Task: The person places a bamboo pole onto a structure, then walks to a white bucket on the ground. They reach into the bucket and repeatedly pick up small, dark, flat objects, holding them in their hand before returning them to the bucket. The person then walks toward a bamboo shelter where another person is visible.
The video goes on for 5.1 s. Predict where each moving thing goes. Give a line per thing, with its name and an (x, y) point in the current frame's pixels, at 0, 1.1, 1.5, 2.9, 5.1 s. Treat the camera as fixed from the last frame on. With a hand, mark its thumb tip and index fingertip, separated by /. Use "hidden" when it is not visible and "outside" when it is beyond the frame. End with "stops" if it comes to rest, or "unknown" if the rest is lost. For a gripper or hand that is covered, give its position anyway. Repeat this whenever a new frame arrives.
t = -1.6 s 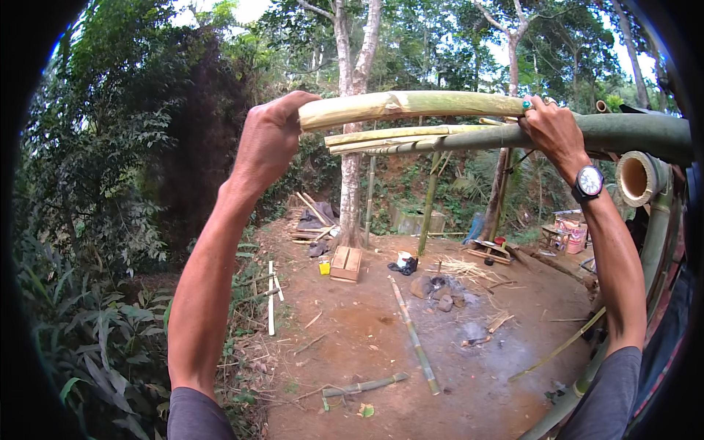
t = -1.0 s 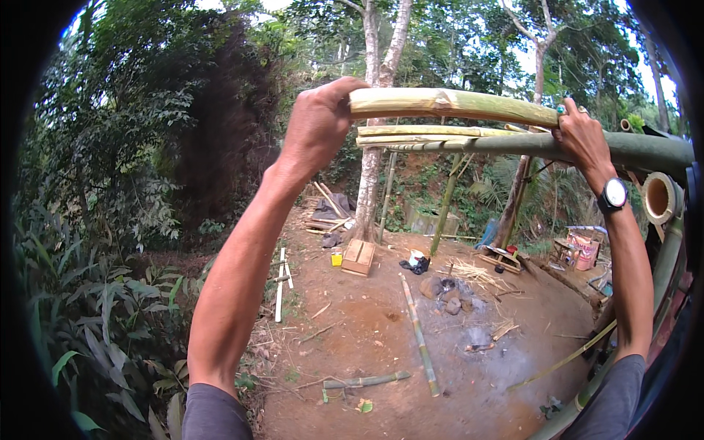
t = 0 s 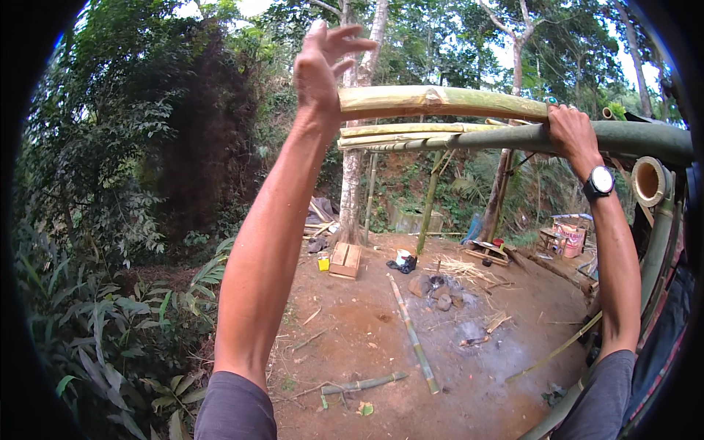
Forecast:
left hand: (317, 23)/(356, 24) (255, 327)/(260, 329) (305, 390)/(305, 392) (332, 278)/(330, 282) (399, 255)/(396, 256)

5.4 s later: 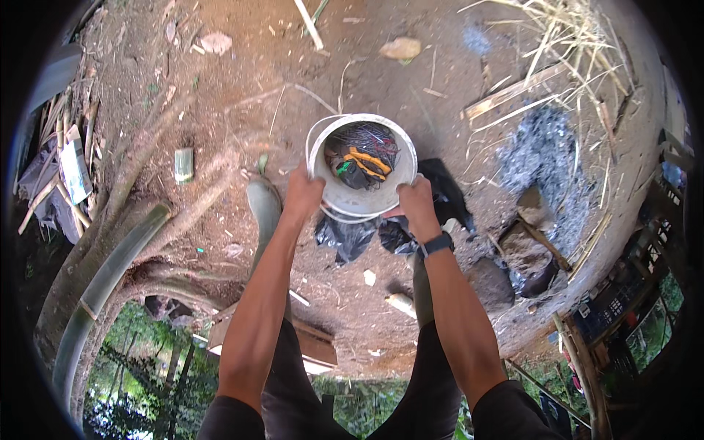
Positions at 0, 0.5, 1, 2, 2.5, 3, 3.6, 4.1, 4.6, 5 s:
white plastic bucket: (362, 166) (381, 135) (371, 145) stops
handful of dark nails: hidden hidden hidden hidden hidden hidden (354, 236) (350, 243) (352, 236) (334, 225)
left hand: (320, 182)/(321, 163) (331, 158)/(332, 140) (325, 165)/(326, 148) (365, 241)/(373, 236) (369, 248)/(379, 247) (362, 244)/(371, 242) (359, 240)/(360, 224) (358, 247)/(365, 232) (353, 241)/(359, 227) (339, 223)/(345, 211)
right hand: (399, 185)/(395, 177) (422, 160)/(418, 156) (407, 171)/(404, 166) (387, 141)/(389, 139) (364, 123)/(371, 124) (363, 121)/(367, 122) (367, 209)/(371, 219) (370, 126)/(378, 127) (370, 136)/(376, 139) (372, 164)/(368, 168)

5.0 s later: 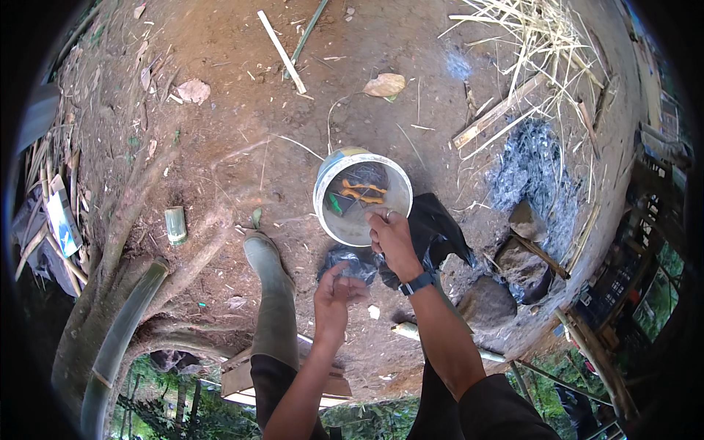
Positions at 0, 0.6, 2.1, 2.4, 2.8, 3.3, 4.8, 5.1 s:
left hand: (346, 279)/(349, 265) (351, 279)/(356, 273) (358, 277)/(364, 274) (353, 279)/(355, 271) (356, 278)/(361, 273) (352, 269)/(364, 275) (346, 270)/(358, 275) (350, 270)/(358, 268)
right hand: (369, 216)/(366, 219) (352, 178)/(361, 182) (386, 219)/(383, 216) (372, 221)/(372, 214) (358, 220)/(363, 223) (367, 192)/(371, 196) (370, 206)/(371, 210) (376, 220)/(378, 227)

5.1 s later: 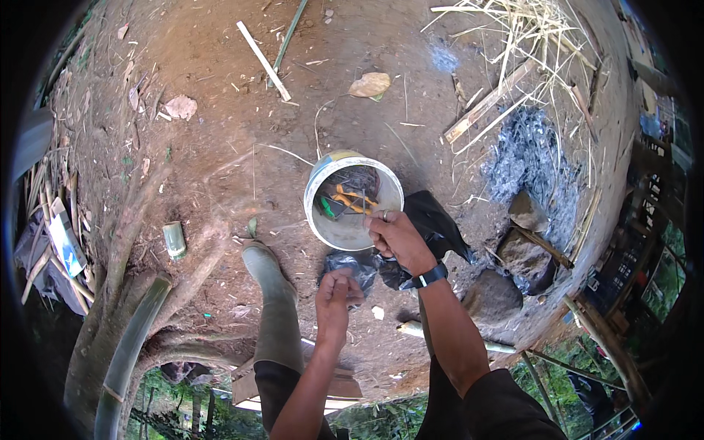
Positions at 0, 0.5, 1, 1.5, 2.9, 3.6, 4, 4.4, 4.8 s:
handful of dark nails: hidden (338, 290) hidden hidden hidden hidden (327, 281) hidden hidden
left hand: (344, 276)/(352, 273) (335, 274)/(345, 281) (333, 273)/(348, 287) (334, 273)/(346, 272) (340, 275)/(346, 267) (340, 274)/(348, 272) (324, 269)/(336, 268) (334, 270)/(345, 276) (333, 271)/(345, 278)
right hand: (366, 224)/(370, 231) (356, 289)/(359, 300) (364, 181)/(365, 183) (365, 216)/(364, 224) (363, 172)/(366, 176) (369, 197)/(370, 205) (349, 270)/(353, 265) (358, 189)/(363, 195) (367, 172)/(367, 174)

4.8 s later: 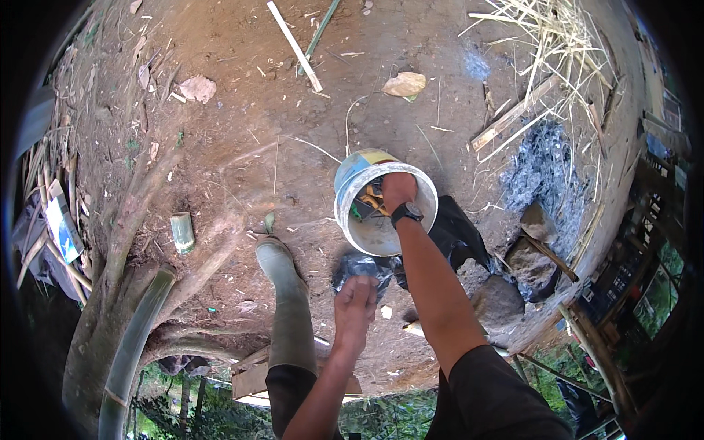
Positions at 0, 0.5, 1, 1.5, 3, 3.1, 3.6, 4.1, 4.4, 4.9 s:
right hand: (392, 172)/(391, 174) (378, 184)/(383, 182) (392, 225)/(390, 225) (381, 225)/(387, 227) (382, 193)/(386, 194) (385, 203)/(388, 202) (403, 226)/(402, 223) (382, 187)/(384, 185) (384, 181)/(387, 183) (384, 205)/(385, 213)

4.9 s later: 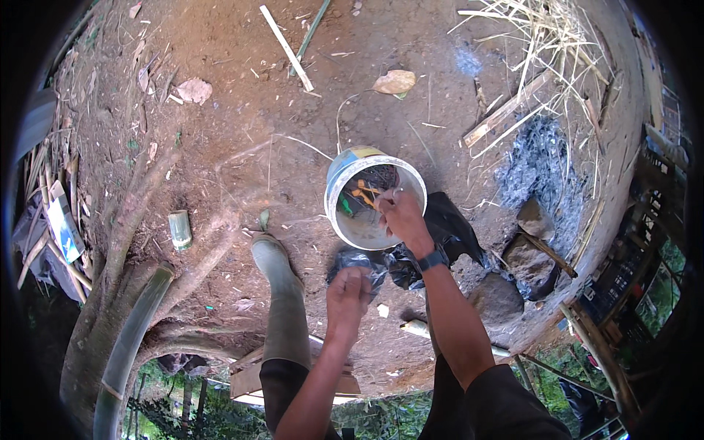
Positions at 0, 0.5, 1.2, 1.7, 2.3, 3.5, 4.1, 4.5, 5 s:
handful of dark nails: hidden (350, 277) (345, 279) (342, 281) (349, 280) (355, 282) (364, 280) (362, 296) hidden
right hand: (375, 200)/(377, 208) (389, 247)/(387, 255) (379, 175)/(382, 179) (372, 182)/(375, 178) (390, 215)/(383, 212) (363, 179)/(367, 177) (393, 252)/(391, 247) (396, 244)/(399, 240) (376, 180)/(381, 182)

